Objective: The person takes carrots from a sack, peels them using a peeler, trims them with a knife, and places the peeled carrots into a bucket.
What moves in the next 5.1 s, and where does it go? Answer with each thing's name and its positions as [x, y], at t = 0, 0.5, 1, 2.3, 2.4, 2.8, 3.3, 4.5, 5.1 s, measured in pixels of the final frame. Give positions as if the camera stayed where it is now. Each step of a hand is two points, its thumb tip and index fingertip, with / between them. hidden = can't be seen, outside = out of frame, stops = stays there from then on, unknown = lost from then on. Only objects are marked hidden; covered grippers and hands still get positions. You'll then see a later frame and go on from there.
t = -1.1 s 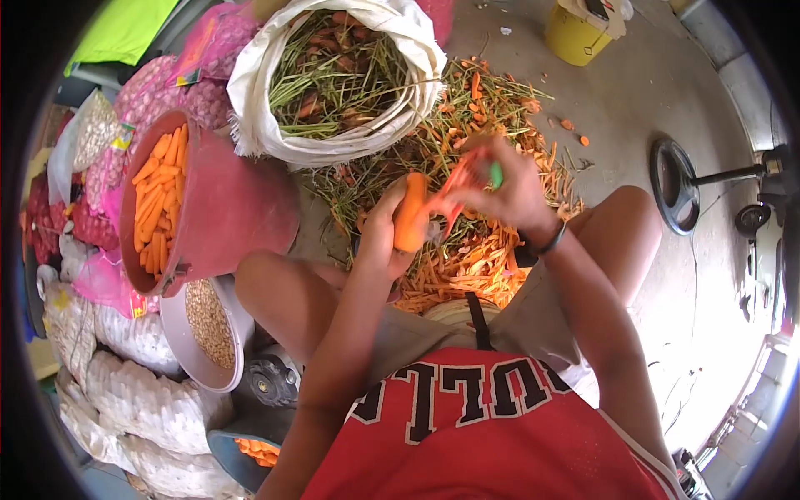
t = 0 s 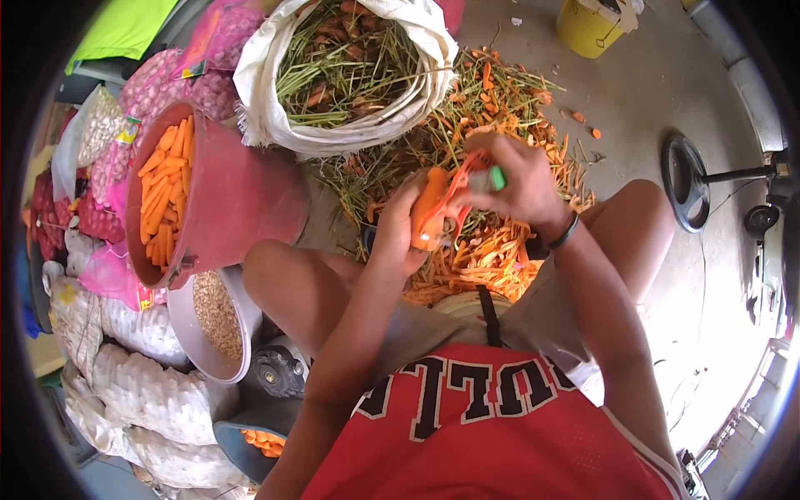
orange-red Y-shaped peeler: [458, 195] [496, 135] [489, 138] [493, 129] [475, 170] [488, 144] [473, 175] [457, 200] [462, 184]
green-handled knife: [489, 180] [538, 119] [527, 119] [535, 112] [512, 148] [532, 127] [509, 154] [487, 171] [490, 159]
right hand: [456, 202]/[473, 149] [484, 141]/[519, 101] [480, 141]/[514, 97] [488, 127]/[528, 88] [466, 175]/[495, 121] [476, 151]/[509, 104] [463, 185]/[488, 128] [454, 200]/[475, 146] [461, 183]/[485, 135]

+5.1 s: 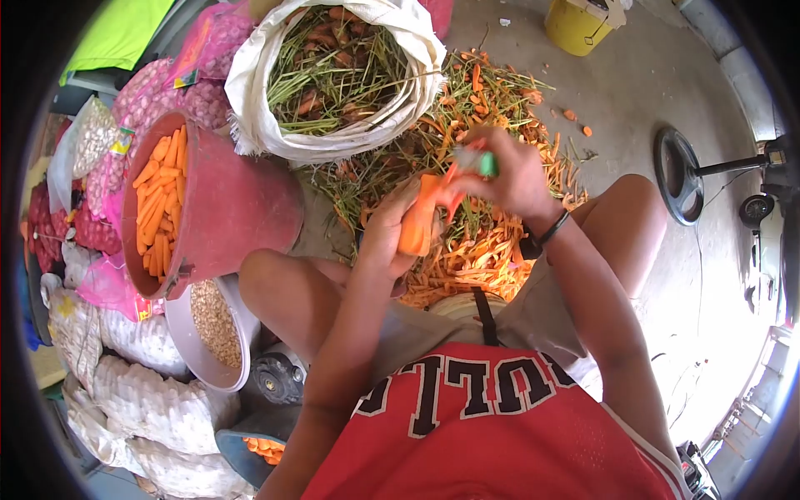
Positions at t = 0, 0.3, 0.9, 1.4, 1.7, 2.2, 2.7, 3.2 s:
orange carrot: [420, 217] [418, 211] [426, 224] [405, 203] [415, 195] [404, 179] [425, 186] [425, 183]
orange-red Y-shaped peeler: [451, 187] [444, 214] [466, 159] [449, 182] [453, 197] [448, 204] hidden hidden
green-handled knife: [479, 161] [476, 190] [496, 132] [486, 157] [470, 173] [482, 138] [455, 170] [457, 179]
left hand: [409, 185]/[431, 182] [411, 177]/[432, 173] [417, 192]/[433, 183] [383, 175]/[398, 159] [388, 179]/[392, 146] [374, 173]/[383, 157] [398, 174]/[403, 164] [394, 178]/[398, 160]
right hand: [451, 186]/[473, 138] [447, 211]/[464, 153] [469, 155]/[493, 113] [463, 167]/[483, 153] [465, 182]/[476, 161] [484, 154]/[485, 140] [429, 219]/[459, 185] [433, 217]/[470, 196]

